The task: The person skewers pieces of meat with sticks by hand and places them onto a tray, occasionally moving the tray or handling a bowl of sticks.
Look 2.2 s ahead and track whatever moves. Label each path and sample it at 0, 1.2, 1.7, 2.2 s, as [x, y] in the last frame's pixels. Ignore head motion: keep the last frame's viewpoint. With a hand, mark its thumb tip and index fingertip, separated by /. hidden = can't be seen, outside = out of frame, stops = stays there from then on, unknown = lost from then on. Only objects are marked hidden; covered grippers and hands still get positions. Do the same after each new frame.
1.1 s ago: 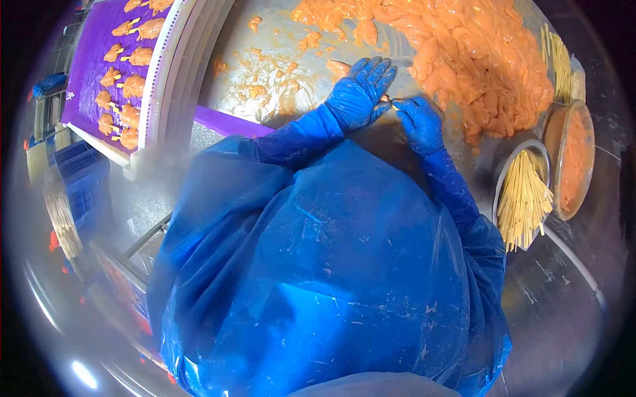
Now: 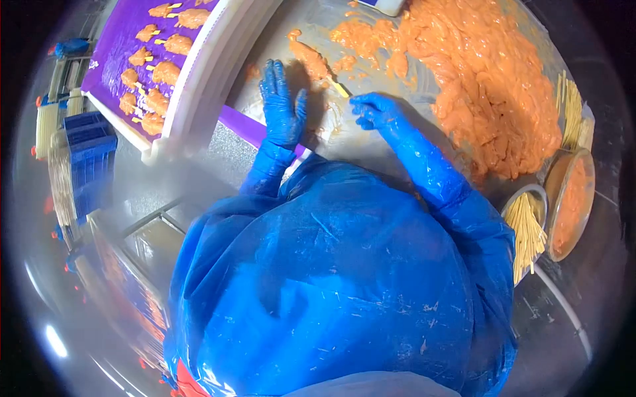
left hand: [309, 92]/[284, 63] [418, 118]/[423, 111] [416, 117]/[416, 107] [395, 136]/[412, 131]
right hand: [357, 105]/[353, 100] [506, 216]/[522, 220] [537, 210]/[546, 207] [476, 182]/[476, 179]

